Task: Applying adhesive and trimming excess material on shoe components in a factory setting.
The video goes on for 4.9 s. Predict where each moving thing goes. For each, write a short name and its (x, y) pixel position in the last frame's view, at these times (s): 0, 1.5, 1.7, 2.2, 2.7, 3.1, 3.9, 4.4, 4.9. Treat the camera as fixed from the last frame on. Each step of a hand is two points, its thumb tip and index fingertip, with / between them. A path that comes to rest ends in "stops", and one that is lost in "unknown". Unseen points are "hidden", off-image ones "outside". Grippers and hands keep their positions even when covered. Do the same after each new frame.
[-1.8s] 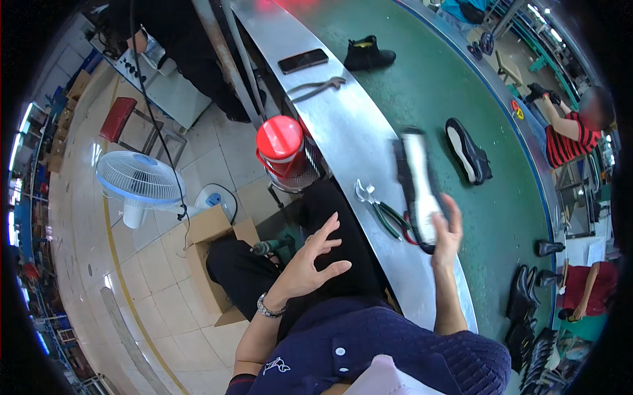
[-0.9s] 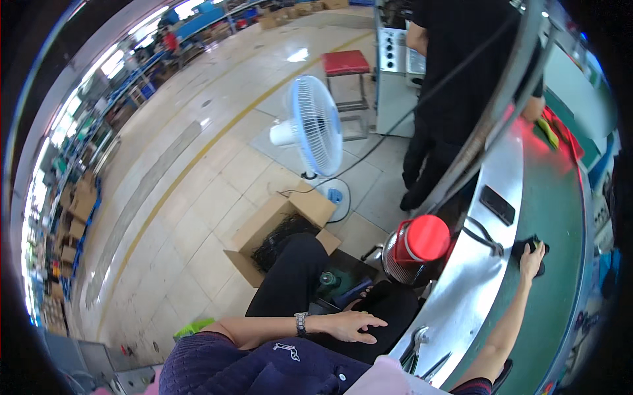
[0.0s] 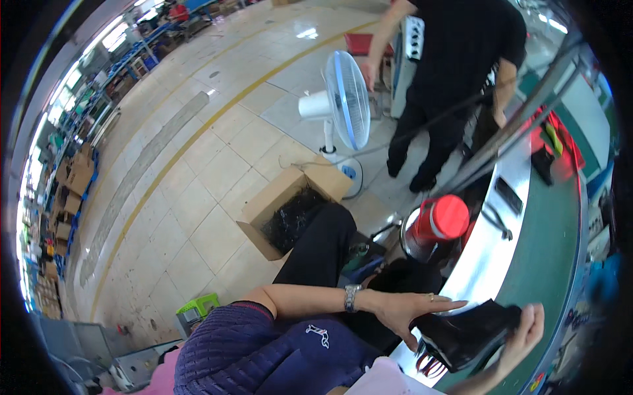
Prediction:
black shoe with white insole: (467, 334) (349, 267) (355, 262) (342, 234) (341, 238) (345, 240) (346, 252) (354, 264) (358, 273)
green-handled lasting pliers: hidden (416, 300) (392, 280) (390, 266) (384, 266) (389, 262) (390, 241) (382, 249) (455, 295)
left hand: (410, 350)/(461, 302) (353, 254)/(354, 250) (360, 259)/(357, 241) (371, 237)/(375, 230) (367, 237)/(374, 225) (359, 240)/(370, 235) (360, 240)/(358, 227) (358, 238)/(357, 225) (378, 235)/(380, 237)
right hand: (529, 302)/(522, 314) (409, 308)/(420, 288) (390, 291)/(397, 268) (387, 268)/(393, 252) (378, 283)/(391, 260) (391, 285)/(397, 254) (385, 260)/(391, 222) (383, 271)/(389, 234) (448, 298)/(465, 296)

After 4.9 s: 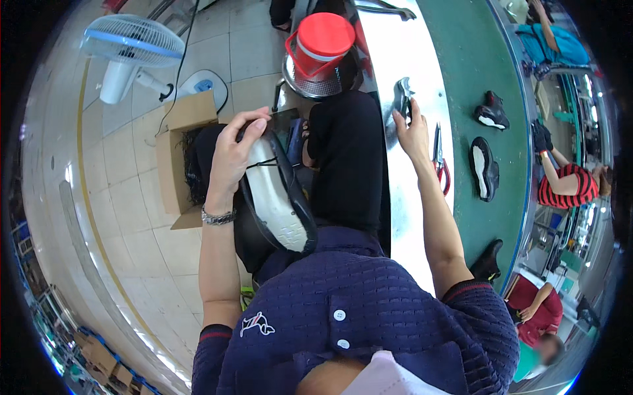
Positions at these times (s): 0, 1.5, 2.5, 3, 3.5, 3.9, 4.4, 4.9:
black shoe with white insole: (275, 188) (276, 189) (299, 172) (316, 105) (308, 109) (305, 112) (311, 125) (306, 121)
green-handled lasting pliers: (402, 107) (396, 121) (406, 111) (410, 129) (375, 122) (369, 115) (360, 128) (367, 89)
red-handled scissors: (440, 163) (373, 191) (417, 164) stops
left hand: (264, 121)/(269, 119) (261, 169)/(255, 160) (331, 176)/(328, 143) (326, 81)/(312, 79) (311, 82)/(319, 72) (322, 100)/(315, 71) (328, 143)/(323, 96) (328, 136)/(321, 103)
right hand: (398, 114)/(414, 102) (371, 201)/(375, 213) (409, 101)/(406, 100) (407, 129)/(400, 101) (374, 126)/(358, 105) (364, 117)/(350, 92) (363, 147)/(358, 110) (369, 101)/(368, 62)

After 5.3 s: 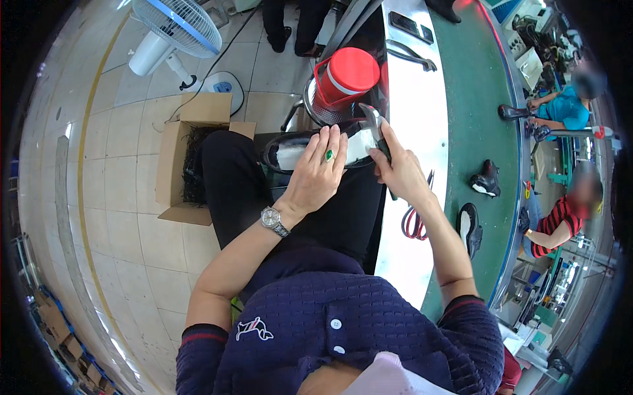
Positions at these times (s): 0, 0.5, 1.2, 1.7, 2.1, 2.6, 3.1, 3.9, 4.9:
black shoe with white insole: (324, 149) (326, 149) (322, 147) (323, 143) (316, 142) (320, 146) (268, 197) (289, 201) (286, 199)
green-handled lasting pliers: (380, 140) (370, 138) (353, 139) (336, 137) (327, 133) (325, 144) (317, 199) (286, 223) (277, 176)
left hand: (338, 165)/(339, 135) (336, 166)/(339, 135) (315, 165)/(317, 129) (316, 165)/(317, 139) (301, 166)/(297, 131) (296, 173)/(294, 132) (257, 206)/(245, 191) (265, 204)/(275, 182) (284, 194)/(277, 161)
right hand: (376, 151)/(381, 118) (369, 154)/(371, 122) (362, 160)/(360, 118) (351, 162)/(349, 118) (338, 160)/(337, 114) (335, 162)/(327, 121) (336, 217)/(320, 178) (323, 235)/(285, 208) (304, 180)/(267, 153)

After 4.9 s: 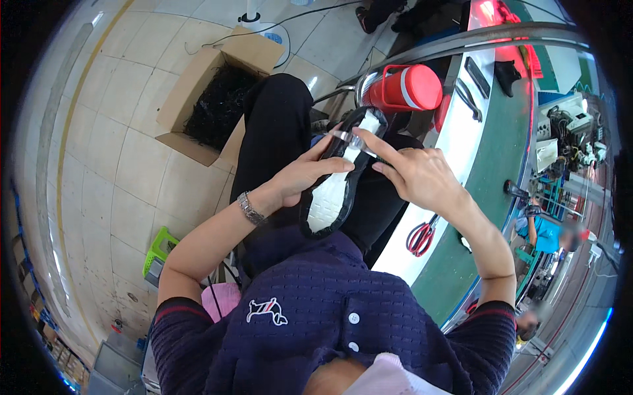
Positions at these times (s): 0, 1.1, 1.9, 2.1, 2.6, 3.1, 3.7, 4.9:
black shoe with white insole: (342, 172) (345, 172) (346, 173) (345, 172) (343, 171) (339, 169) (344, 173) (351, 140)
green-handled lasting pliers: (360, 146) (349, 214) (327, 211) (324, 204) (322, 220) (344, 179) (390, 152) (441, 205)
left hand: (351, 166)/(344, 131) (333, 181)/(325, 149) (334, 215)/(321, 157) (338, 232)/(323, 156) (331, 239)/(321, 163) (331, 233)/(325, 167) (353, 188)/(341, 138) (340, 206)/(319, 93)
right hand: (379, 163)/(365, 121) (396, 223)/(348, 200) (366, 221)/(322, 198) (365, 226)/(323, 201) (362, 233)/(324, 213) (366, 197)/(346, 159) (385, 173)/(381, 133) (395, 180)/(410, 150)

